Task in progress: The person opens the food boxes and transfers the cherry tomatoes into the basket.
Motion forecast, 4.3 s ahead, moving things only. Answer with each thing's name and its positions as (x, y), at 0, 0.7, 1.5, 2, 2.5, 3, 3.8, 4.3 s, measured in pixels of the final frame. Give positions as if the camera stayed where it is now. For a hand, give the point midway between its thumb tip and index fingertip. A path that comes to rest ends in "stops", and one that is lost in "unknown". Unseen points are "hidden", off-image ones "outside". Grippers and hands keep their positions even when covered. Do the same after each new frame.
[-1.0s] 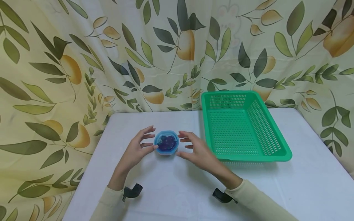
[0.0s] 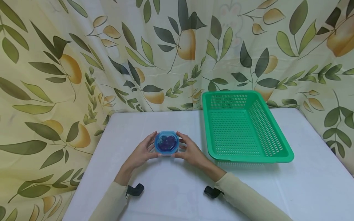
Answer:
blue plastic lid: (166, 142) (167, 142) (165, 139) (164, 137) (165, 132) (164, 123) (166, 120) (166, 121)
left hand: (166, 143) (167, 144) (165, 139) (164, 136) (164, 132) (162, 125) (163, 120) (158, 115)
right hand: (180, 143) (180, 143) (178, 140) (178, 138) (179, 132) (179, 126) (182, 120) (187, 117)

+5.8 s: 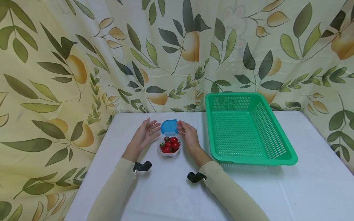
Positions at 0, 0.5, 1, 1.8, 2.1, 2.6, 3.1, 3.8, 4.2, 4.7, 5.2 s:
red cherry tomato: (166, 150) (166, 150) (166, 150) (166, 150) (166, 150) (166, 150) (165, 149) (165, 147) (167, 145) (170, 141) (179, 136)
left hand: (159, 119) (161, 124) (163, 132) (166, 140) stops
right hand: (187, 121) (182, 124) (175, 131) (175, 141) (174, 145) (172, 148) (170, 150) (169, 147) (170, 145) (174, 142) (183, 137)

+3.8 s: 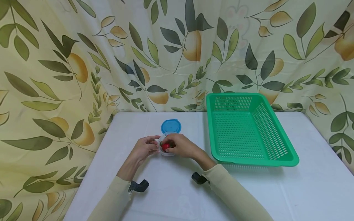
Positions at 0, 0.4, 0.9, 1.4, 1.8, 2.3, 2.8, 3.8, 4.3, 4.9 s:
red cherry tomato: (166, 147) (167, 144) (171, 141) (180, 135) (193, 126) (203, 122) (210, 119) (223, 114) (229, 113) (232, 113)
right hand: (170, 147) (171, 145) (175, 142) (184, 137) (197, 128) (208, 124) (215, 121) (229, 116) (234, 115) (238, 114)

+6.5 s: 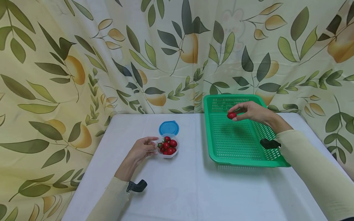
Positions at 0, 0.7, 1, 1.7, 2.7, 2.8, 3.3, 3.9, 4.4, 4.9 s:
red cherry tomato: (232, 115) (228, 131) stops
right hand: (237, 116) (236, 116) (231, 116) (215, 122) (191, 129) (188, 130) (181, 133) (175, 139) (175, 146) (176, 149)

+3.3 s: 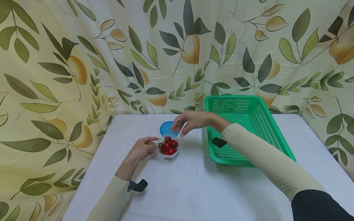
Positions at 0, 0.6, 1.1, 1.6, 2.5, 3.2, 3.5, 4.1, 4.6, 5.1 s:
red cherry tomato: (171, 151) (171, 151) (171, 151) (171, 151) (171, 151) (171, 149) (170, 147) (171, 144) (175, 142) (180, 140)
right hand: (182, 133) (176, 140) (176, 146) (177, 149) (177, 151) (176, 150) (176, 147) (178, 146) (180, 143) (186, 141)

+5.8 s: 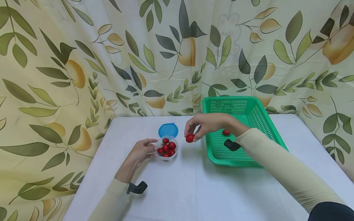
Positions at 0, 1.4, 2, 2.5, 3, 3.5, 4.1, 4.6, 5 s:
red cherry tomato: (190, 138) (220, 130) (227, 127) (229, 125) (228, 147) stops
right hand: (196, 139) (226, 131) (233, 127) (235, 126) (235, 124) (227, 124) (212, 126) (202, 129) (195, 132)

